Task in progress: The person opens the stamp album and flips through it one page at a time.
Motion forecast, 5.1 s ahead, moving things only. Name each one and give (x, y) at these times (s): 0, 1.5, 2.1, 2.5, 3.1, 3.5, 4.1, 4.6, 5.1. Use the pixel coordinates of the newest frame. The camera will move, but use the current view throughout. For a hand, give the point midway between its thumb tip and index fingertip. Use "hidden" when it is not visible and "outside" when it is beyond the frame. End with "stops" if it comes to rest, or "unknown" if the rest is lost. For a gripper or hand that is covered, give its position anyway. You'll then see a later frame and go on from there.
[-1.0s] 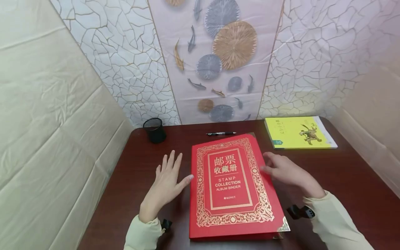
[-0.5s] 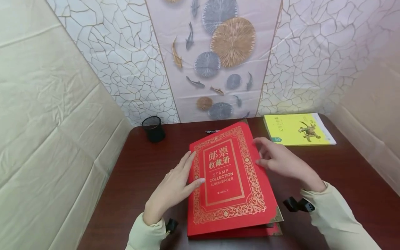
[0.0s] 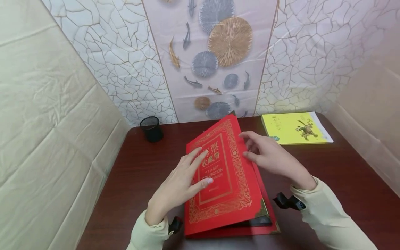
red stamp album binder: (224, 179) (208, 188) (211, 189) (205, 188) (198, 188) (195, 189) (189, 190) stops
left hand: (213, 167) (198, 162) (184, 170) (175, 175) (161, 181) (147, 181) (122, 189) (111, 195) (106, 201)
right hand: (244, 147) (209, 148) (238, 150) (241, 159) (242, 164) stops

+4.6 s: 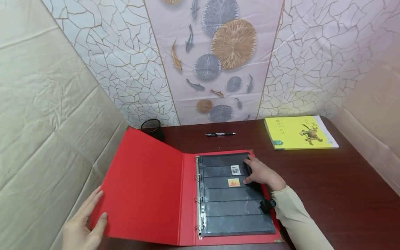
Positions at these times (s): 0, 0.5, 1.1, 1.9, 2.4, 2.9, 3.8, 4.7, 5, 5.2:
left hand: (111, 201) (106, 207) (108, 209) (129, 203) (145, 198) (166, 199) (178, 199) (173, 191) stops

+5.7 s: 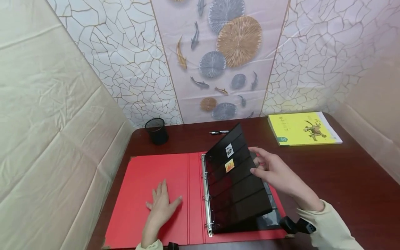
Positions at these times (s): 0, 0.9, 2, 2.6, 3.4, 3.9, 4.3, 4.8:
black album page with white and orange stamps: (234, 181) (222, 185) (205, 183) (192, 177) (185, 181) (180, 184) (176, 189) (175, 192)
left hand: (177, 187) (196, 166) (214, 164) (192, 164) (173, 173) (160, 183) (154, 190) (154, 195)
right hand: (251, 159) (225, 153) (215, 156) (242, 157) (247, 160) (248, 164) stops

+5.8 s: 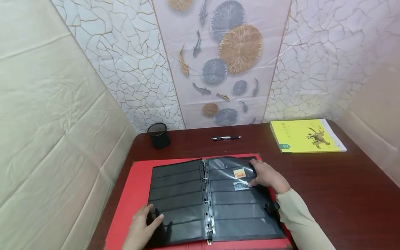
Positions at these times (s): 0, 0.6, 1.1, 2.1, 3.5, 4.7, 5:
black album page with white and orange stamps: (178, 201) (166, 201) stops
black album page with orange and teal stamps: (242, 197) (244, 196) (244, 197) (243, 196) (227, 186) (206, 190) (202, 185)
left hand: (164, 207) (167, 195) (181, 191) (190, 198) (194, 186) (211, 168) (206, 169)
right hand: (252, 173) (253, 172) (253, 170) (262, 174) (237, 158) (206, 154) (202, 156)

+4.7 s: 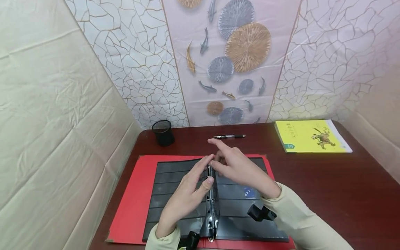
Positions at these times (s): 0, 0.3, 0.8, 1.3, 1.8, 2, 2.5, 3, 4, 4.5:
black album page with orange and teal stamps: (212, 187) (208, 182) (203, 182) (200, 184) (200, 183) (199, 182) (197, 183) (194, 185) (190, 184) (184, 187)
left hand: (218, 166) (212, 166) (206, 172) (200, 170) (199, 166) (197, 165) (192, 170) (188, 172) (184, 167) (169, 173)
right hand: (212, 152) (209, 153) (221, 160) (248, 169) (252, 171) stops

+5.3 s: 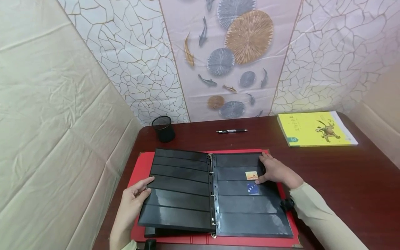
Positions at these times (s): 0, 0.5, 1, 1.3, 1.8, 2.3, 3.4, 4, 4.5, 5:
left hand: (158, 181) (156, 187) (158, 194) (158, 195) (158, 196) (163, 194) (188, 199) (189, 200) unknown
right hand: (260, 169) (260, 169) (260, 168) (260, 169) (260, 169) (259, 168) (258, 168) (262, 166) (268, 165) (274, 166)

